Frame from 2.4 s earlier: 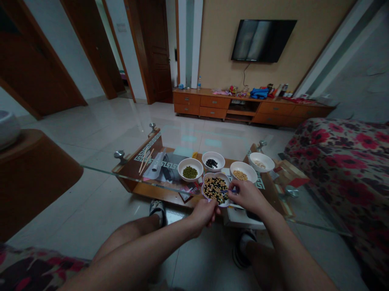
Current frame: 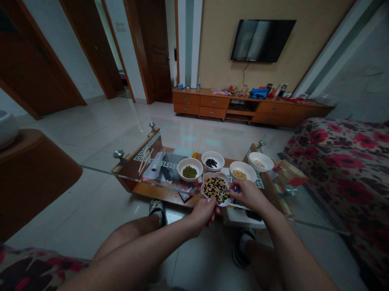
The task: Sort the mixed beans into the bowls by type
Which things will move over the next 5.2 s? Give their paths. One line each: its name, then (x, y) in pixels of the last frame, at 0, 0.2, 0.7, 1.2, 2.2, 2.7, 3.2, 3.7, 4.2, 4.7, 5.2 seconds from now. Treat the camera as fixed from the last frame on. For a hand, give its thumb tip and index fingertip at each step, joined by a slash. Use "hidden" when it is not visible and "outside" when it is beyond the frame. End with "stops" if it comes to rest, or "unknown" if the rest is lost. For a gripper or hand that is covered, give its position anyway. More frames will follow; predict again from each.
small purple-handled spoon: (229, 191) (230, 188) (227, 181) (212, 171) (224, 185) (223, 187) (223, 188) (223, 187) (223, 188) (225, 185) (252, 173)
right hand: (230, 190)/(231, 192) (230, 189)/(230, 190) (227, 183)/(227, 185) (210, 174)/(209, 174) (225, 186)/(225, 186) (223, 189)/(224, 188) (223, 189)/(224, 189) (223, 189)/(223, 189) (223, 189)/(223, 188) (225, 187)/(226, 187) (251, 172)/(253, 175)

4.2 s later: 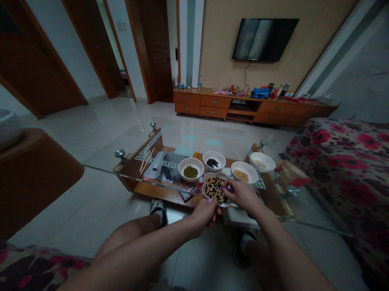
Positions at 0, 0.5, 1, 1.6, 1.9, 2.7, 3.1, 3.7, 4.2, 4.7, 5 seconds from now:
small purple-handled spoon: (224, 188) (227, 185) (253, 173) (242, 176) (233, 185) (236, 186) (230, 187) (233, 193) (231, 194) (229, 195) (228, 193)
right hand: (224, 189)/(225, 188) (226, 187)/(227, 187) (253, 173)/(255, 175) (240, 177)/(243, 179) (233, 185)/(234, 187) (236, 187)/(237, 188) (231, 188)/(232, 189) (234, 195)/(233, 197) (233, 194)/(232, 196) (231, 196)/(229, 198) (230, 194)/(228, 195)

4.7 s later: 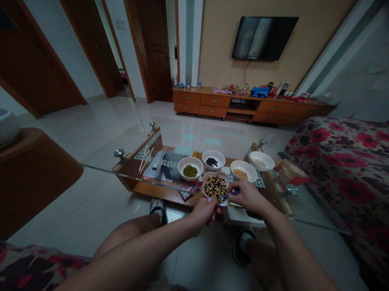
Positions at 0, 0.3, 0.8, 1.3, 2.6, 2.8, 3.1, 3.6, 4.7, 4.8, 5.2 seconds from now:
small purple-handled spoon: (229, 194) (227, 191) (224, 185) (223, 183) (225, 185) (224, 185) (224, 186) (224, 186) (251, 173) (249, 172) (235, 181)
right hand: (230, 195)/(229, 197) (229, 193)/(227, 194) (224, 187)/(223, 187) (223, 183)/(222, 184) (225, 184)/(226, 185) (225, 186)/(226, 187) (224, 187)/(225, 187) (224, 188)/(224, 187) (252, 172)/(254, 173) (249, 173)/(251, 173) (233, 182)/(233, 183)

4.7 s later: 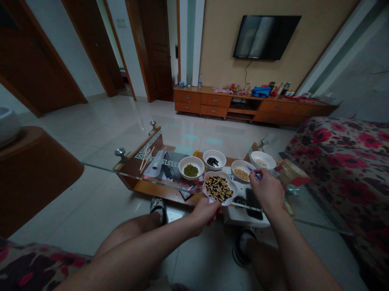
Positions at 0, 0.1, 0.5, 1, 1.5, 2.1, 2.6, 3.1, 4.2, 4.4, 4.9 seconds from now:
small purple-handled spoon: (252, 173) (251, 172) (236, 181) (229, 185) (228, 186) (228, 186) (228, 184) (225, 185) (226, 176) (226, 168) (231, 169)
right hand: (253, 172)/(255, 173) (250, 173)/(252, 173) (234, 182)/(234, 183) (229, 187)/(231, 187) (229, 187)/(229, 189) (228, 187)/(228, 188) (228, 186)/(228, 187) (226, 187)/(225, 187) (227, 177)/(226, 177) (227, 169)/(227, 169) (231, 172)/(231, 171)

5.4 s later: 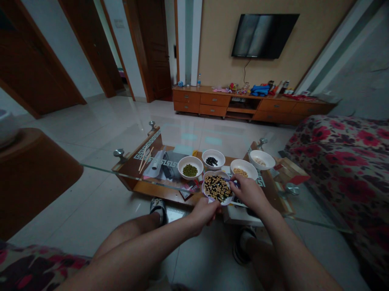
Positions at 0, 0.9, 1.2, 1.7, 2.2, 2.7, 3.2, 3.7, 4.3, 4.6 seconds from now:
small purple-handled spoon: (232, 181) (227, 183) (226, 183) (225, 183) (229, 181) (250, 169) (243, 172) (233, 178) (228, 184) (224, 185)
right hand: (231, 182)/(231, 182) (227, 185)/(226, 184) (227, 185)/(226, 184) (227, 185)/(226, 184) (229, 182)/(228, 182) (249, 171)/(250, 171) (242, 174)/(243, 174) (231, 179)/(233, 180) (228, 184)/(229, 185) (224, 187)/(224, 187)

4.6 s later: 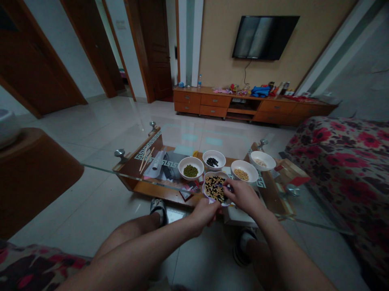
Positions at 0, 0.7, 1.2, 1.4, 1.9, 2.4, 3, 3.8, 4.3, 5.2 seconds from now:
small purple-handled spoon: (225, 186) (218, 187) (218, 187) (218, 187) (215, 177) (213, 169) (223, 184) (220, 186) (219, 186) (250, 170)
right hand: (224, 187)/(224, 188) (220, 190)/(219, 190) (220, 189)/(219, 189) (221, 188)/(219, 189) (216, 178)/(213, 177) (213, 172)/(212, 171) (223, 186)/(222, 186) (221, 189)/(220, 190) (221, 188)/(220, 189) (249, 171)/(250, 172)

